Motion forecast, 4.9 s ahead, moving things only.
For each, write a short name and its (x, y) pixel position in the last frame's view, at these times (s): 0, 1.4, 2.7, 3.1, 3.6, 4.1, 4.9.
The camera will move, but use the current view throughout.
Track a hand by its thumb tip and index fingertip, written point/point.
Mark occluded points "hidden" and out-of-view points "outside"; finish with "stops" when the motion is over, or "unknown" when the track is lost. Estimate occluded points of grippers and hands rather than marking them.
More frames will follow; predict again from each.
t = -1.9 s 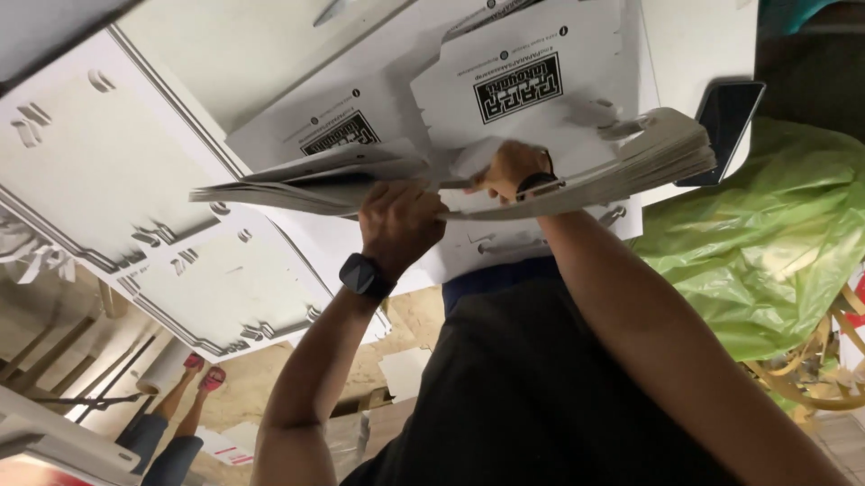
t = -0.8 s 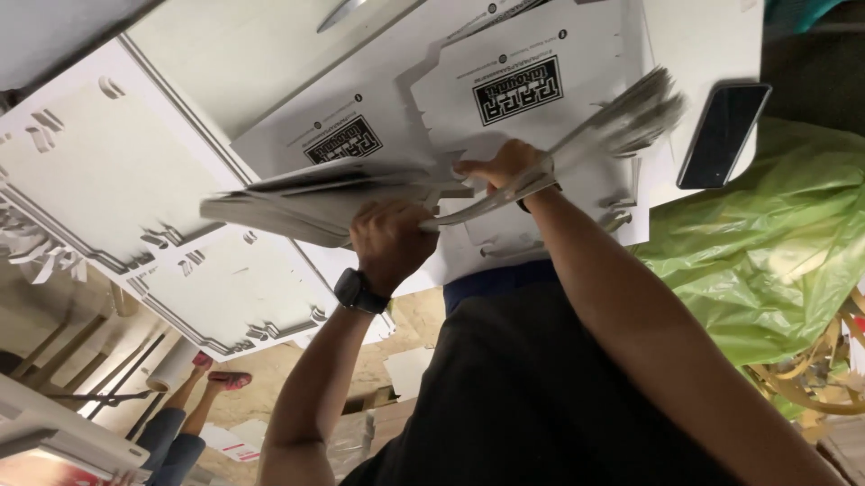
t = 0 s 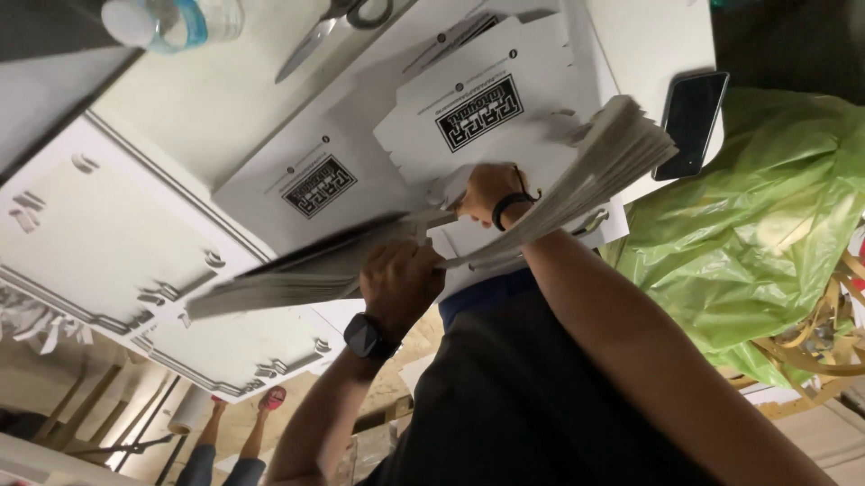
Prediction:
stack of large white die-cut printed sheets: (432, 250) (418, 190) (422, 216) (431, 281) (473, 280) (482, 273) (469, 274)
single white box blank with black logo: (493, 149) (504, 157) stops
left hand: (431, 251)/(427, 256) (297, 264)/(286, 276) (291, 294)/(286, 314) (409, 280)/(379, 275) (611, 246)/(597, 216) (592, 241)/(588, 225) (565, 271)/(539, 271)
right hand: (446, 211)/(475, 218) (444, 215)/(470, 219) (520, 211)/(538, 218) (596, 176)/(625, 154) (600, 186)/(621, 172) (597, 200)/(613, 187) (578, 204)/(591, 194)

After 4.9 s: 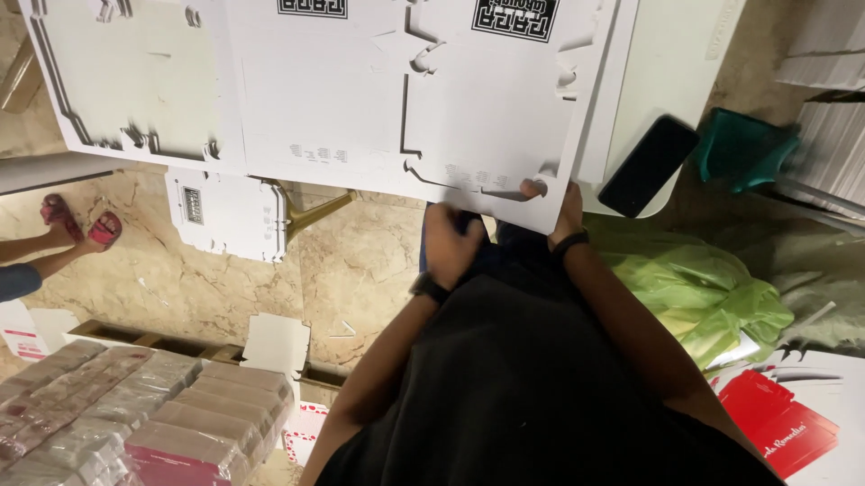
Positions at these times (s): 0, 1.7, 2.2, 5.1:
stack of large white die-cut printed sheets: (406, 81) (414, 51) stops
single white box blank with black logo: (493, 88) hidden (388, 150) (392, 96)
bundle of white box blanks with black logo: hidden (443, 78) (258, 269) (221, 212)
left hand: (475, 226)/(454, 211) (444, 159)/(523, 158) (312, 256)/(292, 227) (236, 249)/(228, 263)

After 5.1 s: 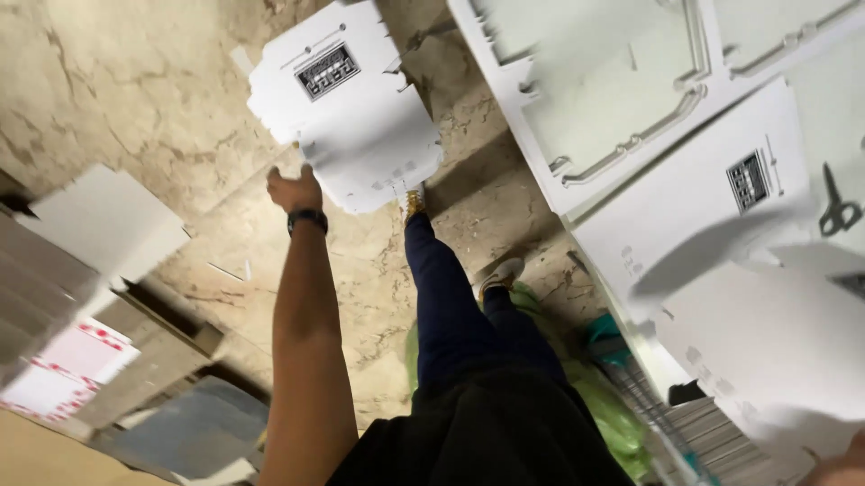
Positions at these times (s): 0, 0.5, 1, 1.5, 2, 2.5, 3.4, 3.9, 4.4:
stack of large white die-cut printed sheets: (716, 223) (716, 223) (716, 223) (716, 223) (716, 223) (716, 223) (767, 297) (771, 290) (775, 298)
single white box blank with black logo: (777, 351) (724, 365) (787, 431) outside outside hidden hidden hidden hidden
left hand: (309, 166)/(276, 168) (670, 441)/(740, 368) (774, 414)/(745, 407) (728, 407)/(742, 387) (663, 321)/(672, 303) (583, 262)/(558, 259) (607, 272)/(566, 272) (603, 271)/(557, 271) (610, 268)/(565, 262)
right hand: outside/(853, 431) (737, 483)/(745, 484) outside/(779, 476) outside outside (709, 410)/(734, 419) (617, 291)/(668, 227) (616, 295)/(661, 224) (616, 287)/(666, 225)

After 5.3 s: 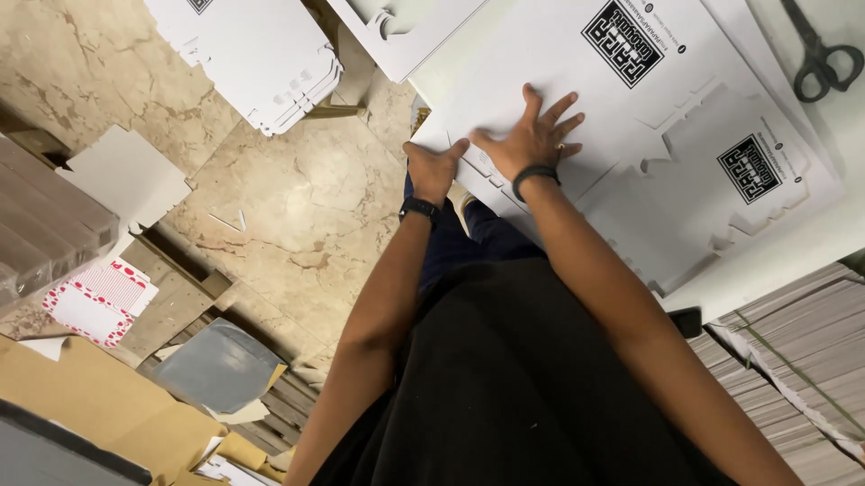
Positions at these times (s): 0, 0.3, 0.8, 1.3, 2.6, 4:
stack of large white die-cut printed sheets: (629, 146) (632, 141) (640, 133) (655, 134) (660, 138) (694, 111)
left hand: (465, 139)/(426, 145) (465, 136)/(427, 136) (446, 121)/(409, 104) (487, 75)/(470, 75) (497, 107)/(479, 108) outside
right hand: (472, 138)/(529, 90) (454, 123)/(531, 80) (453, 125)/(526, 81) (473, 98)/(480, 130) (475, 142)/(485, 135) outside/(556, 18)

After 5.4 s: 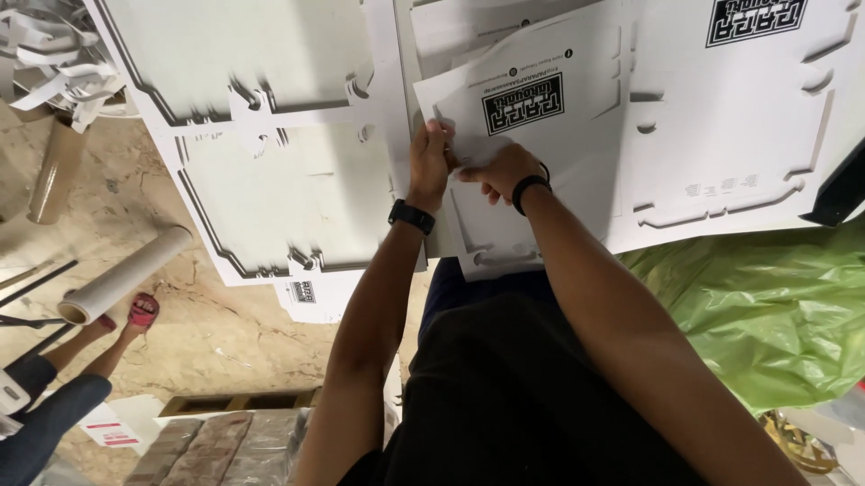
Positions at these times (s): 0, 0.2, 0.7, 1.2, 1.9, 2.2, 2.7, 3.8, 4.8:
left hand: (426, 119)/(450, 133) (426, 120)/(447, 137) (442, 152)/(451, 149) (468, 202)/(446, 194) (496, 193)/(490, 186) (462, 200)/(432, 183) (611, 51)/(513, 47) (603, 45)/(503, 49) (612, 79)/(527, 57)
right hand: (455, 174)/(482, 190) (460, 173)/(484, 189) (456, 168)/(479, 189) (469, 211)/(494, 214) (491, 175)/(500, 171) (531, 137)/(535, 133) (607, 11)/outside (614, 61)/(634, 43) (635, 65)/(653, 80)

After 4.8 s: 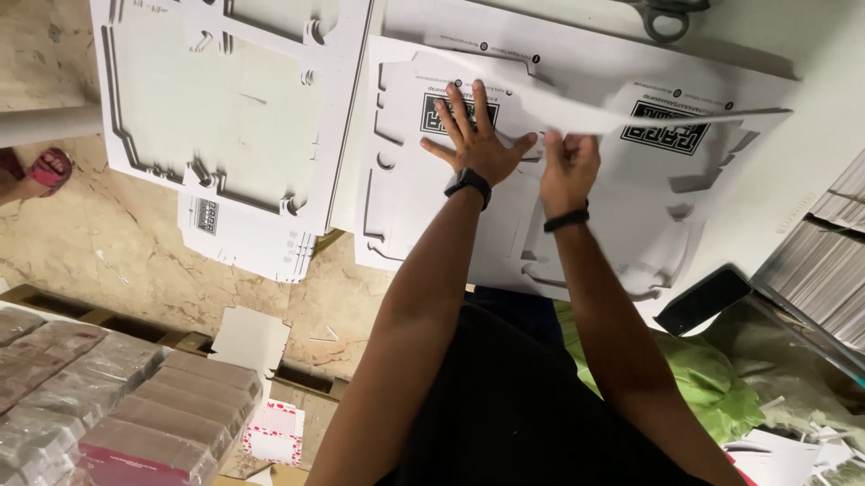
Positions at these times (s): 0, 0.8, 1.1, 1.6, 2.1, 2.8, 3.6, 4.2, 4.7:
stack of large white die-cut printed sheets: (534, 182) (534, 177) (532, 175) (531, 175) (543, 164) (540, 178) (533, 199) (528, 194) (532, 191)
left hand: (537, 137)/(473, 83) (521, 175)/(477, 99) (517, 176)/(475, 101) (526, 171)/(476, 100) (517, 178)/(474, 103) (517, 186)/(475, 103) (478, 269)/(497, 195) (489, 267)/(499, 194) (493, 272)/(498, 193)
right hand: (553, 131)/(564, 150) (532, 156)/(545, 152) (539, 148)/(538, 152) (532, 167)/(526, 175) (564, 124)/(543, 162) (527, 255)/(543, 247) (512, 288)/(489, 277) (503, 276)/(485, 263) (503, 273)/(491, 265)

